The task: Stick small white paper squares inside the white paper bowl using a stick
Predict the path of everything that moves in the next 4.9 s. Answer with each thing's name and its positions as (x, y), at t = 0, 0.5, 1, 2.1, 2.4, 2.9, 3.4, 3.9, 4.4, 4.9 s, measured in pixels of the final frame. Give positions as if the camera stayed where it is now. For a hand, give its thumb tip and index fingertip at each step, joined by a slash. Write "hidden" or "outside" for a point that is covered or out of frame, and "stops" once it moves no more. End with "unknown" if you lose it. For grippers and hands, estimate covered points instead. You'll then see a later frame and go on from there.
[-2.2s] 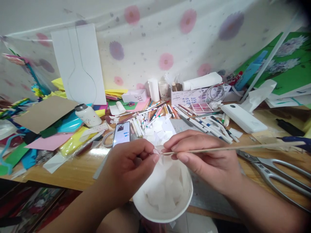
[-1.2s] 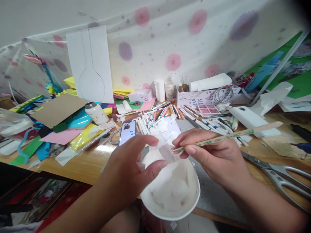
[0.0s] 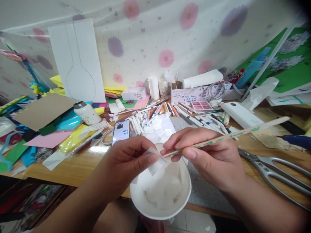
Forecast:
flat wooden stick with green print: (225, 137) (225, 137) (227, 137) (231, 124) (209, 139) (217, 135) (210, 136) (222, 141) (226, 145) (226, 146)
small white layered paper square: (155, 161) (156, 161) (157, 161) (155, 148) (164, 175) (158, 147) (153, 152) (151, 162) (150, 164) (146, 160)
left hand: (159, 156)/(152, 166) (159, 156)/(152, 166) (158, 155)/(153, 164) (143, 150)/(140, 165) (139, 146)/(137, 161) (154, 155)/(152, 164) (156, 155)/(151, 148) (157, 158)/(156, 161) (157, 159)/(151, 164) (159, 161)/(153, 163)
right hand: (180, 154)/(176, 154) (179, 154)/(176, 160) (175, 154)/(173, 163) (188, 134)/(186, 139) (182, 165)/(176, 167) (181, 152)/(176, 149) (180, 156)/(179, 157) (182, 161)/(179, 154) (179, 161)/(174, 157) (181, 160)/(176, 158)

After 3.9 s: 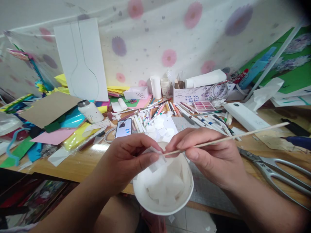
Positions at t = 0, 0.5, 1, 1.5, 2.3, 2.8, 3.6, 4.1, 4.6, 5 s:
flat wooden stick with green print: (226, 138) (231, 143) (231, 143) (222, 152) (221, 155) (222, 153) (222, 150) (222, 145) (225, 142) (227, 148)
small white layered paper square: (155, 159) (154, 161) (150, 156) (144, 159) (149, 157) (150, 158) (158, 158) (158, 157) (156, 151) (161, 149)
left hand: (161, 156)/(159, 158) (160, 156)/(155, 161) (162, 158)/(156, 160) (162, 155)/(156, 165) (166, 159)/(158, 172) (165, 161)/(158, 174) (161, 154)/(155, 164) (161, 152)/(155, 162) (153, 142)/(146, 145) (164, 158)/(153, 166)
right hand: (186, 158)/(183, 151) (183, 157)/(178, 153) (185, 157)/(180, 154) (180, 161)/(174, 158) (178, 165)/(172, 166) (177, 166)/(170, 165) (174, 165)/(169, 168) (173, 163)/(169, 169) (174, 158)/(171, 164) (173, 158)/(168, 161)

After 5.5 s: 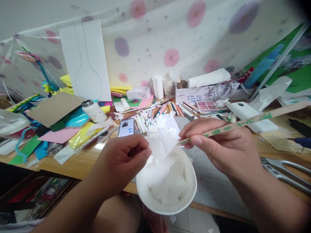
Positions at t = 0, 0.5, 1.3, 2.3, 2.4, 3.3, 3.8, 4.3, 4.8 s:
flat wooden stick with green print: (241, 124) (216, 139) (233, 155) (229, 142) (228, 139) (243, 141) (246, 144) (250, 143) (251, 149)
small white layered paper square: (161, 145) (162, 167) (157, 152) (160, 148) (159, 148) (156, 148) (156, 150) (148, 145) (159, 152)
left hand: (147, 149)/(141, 161) (149, 161)/(142, 172) (154, 115)/(161, 137) (171, 155)/(165, 160) (171, 156)/(165, 160) (170, 148)/(166, 162) (170, 151)/(166, 159) (163, 146)/(153, 149) (167, 149)/(157, 149)
right hand: (187, 139)/(186, 144) (180, 162)/(180, 169) (172, 164)/(165, 167) (185, 153)/(181, 150) (183, 151)/(179, 150) (187, 154)/(184, 153) (184, 158)/(181, 156) (188, 154)/(184, 153) (186, 158)/(182, 153)

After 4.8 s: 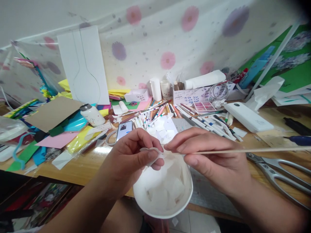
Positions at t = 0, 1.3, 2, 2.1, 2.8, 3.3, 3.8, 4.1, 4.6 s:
flat wooden stick with green print: (239, 151) (234, 154) (231, 157) (232, 156) (232, 160) (238, 164) (230, 128) (216, 138) (232, 142)
small white layered paper square: (154, 155) (153, 159) (153, 159) (154, 159) (157, 162) (161, 156) (144, 140) (133, 141) (153, 156)
left hand: (162, 152)/(152, 152) (160, 154)/(154, 160) (162, 157)/(158, 154) (161, 157)/(157, 154) (166, 160)/(160, 154) (164, 157)/(156, 166) (139, 141)/(137, 151) (132, 142)/(128, 154) (157, 158)/(155, 166)
right hand: (180, 161)/(175, 157) (181, 162)/(175, 164) (177, 163)/(170, 166) (176, 164)/(171, 168) (175, 165)/(169, 176) (176, 160)/(168, 165) (179, 136)/(179, 147) (173, 155)/(173, 162) (180, 159)/(178, 162)

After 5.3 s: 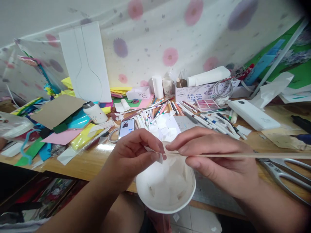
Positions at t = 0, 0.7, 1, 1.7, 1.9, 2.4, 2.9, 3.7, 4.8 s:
flat wooden stick with green print: (238, 155) (237, 158) (236, 158) (237, 159) (237, 160) (236, 158) (232, 149) (244, 139) (239, 153)
small white layered paper square: (155, 155) (156, 155) (158, 159) (159, 161) (159, 161) (159, 160) (159, 150) (158, 152) (157, 153)
left hand: (164, 154)/(158, 154) (164, 155)/(159, 154) (166, 157)/(161, 155) (169, 158)/(164, 155) (170, 159)/(165, 155) (170, 162)/(160, 152) (156, 148)/(156, 150) (162, 151)/(158, 154) (160, 154)/(157, 159)
right hand: (180, 161)/(177, 163) (181, 163)/(173, 165) (180, 163)/(172, 165) (179, 165)/(173, 169) (180, 165)/(173, 170) (178, 162)/(172, 166) (181, 156)/(176, 161) (188, 149)/(184, 149) (178, 160)/(174, 163)

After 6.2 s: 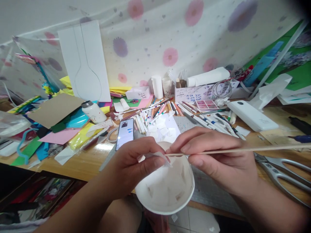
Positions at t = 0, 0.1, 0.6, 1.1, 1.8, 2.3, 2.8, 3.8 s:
small white layered paper square: (159, 158) (160, 158) (151, 153) (151, 150) (154, 146) (158, 154) (163, 165) (164, 167)
left hand: (165, 158)/(161, 172) (166, 159)/(159, 173) (162, 155)/(161, 162) (162, 153)/(147, 153) (165, 141)/(158, 148) (169, 156)/(160, 155) (165, 154)/(162, 157) (166, 158)/(158, 157)
right hand: (185, 163)/(180, 161) (184, 164)/(179, 163) (185, 164)/(179, 163) (186, 161)/(182, 158) (179, 157)/(174, 159) (181, 158)/(177, 160) (189, 160)/(184, 159) (181, 162)/(177, 164)

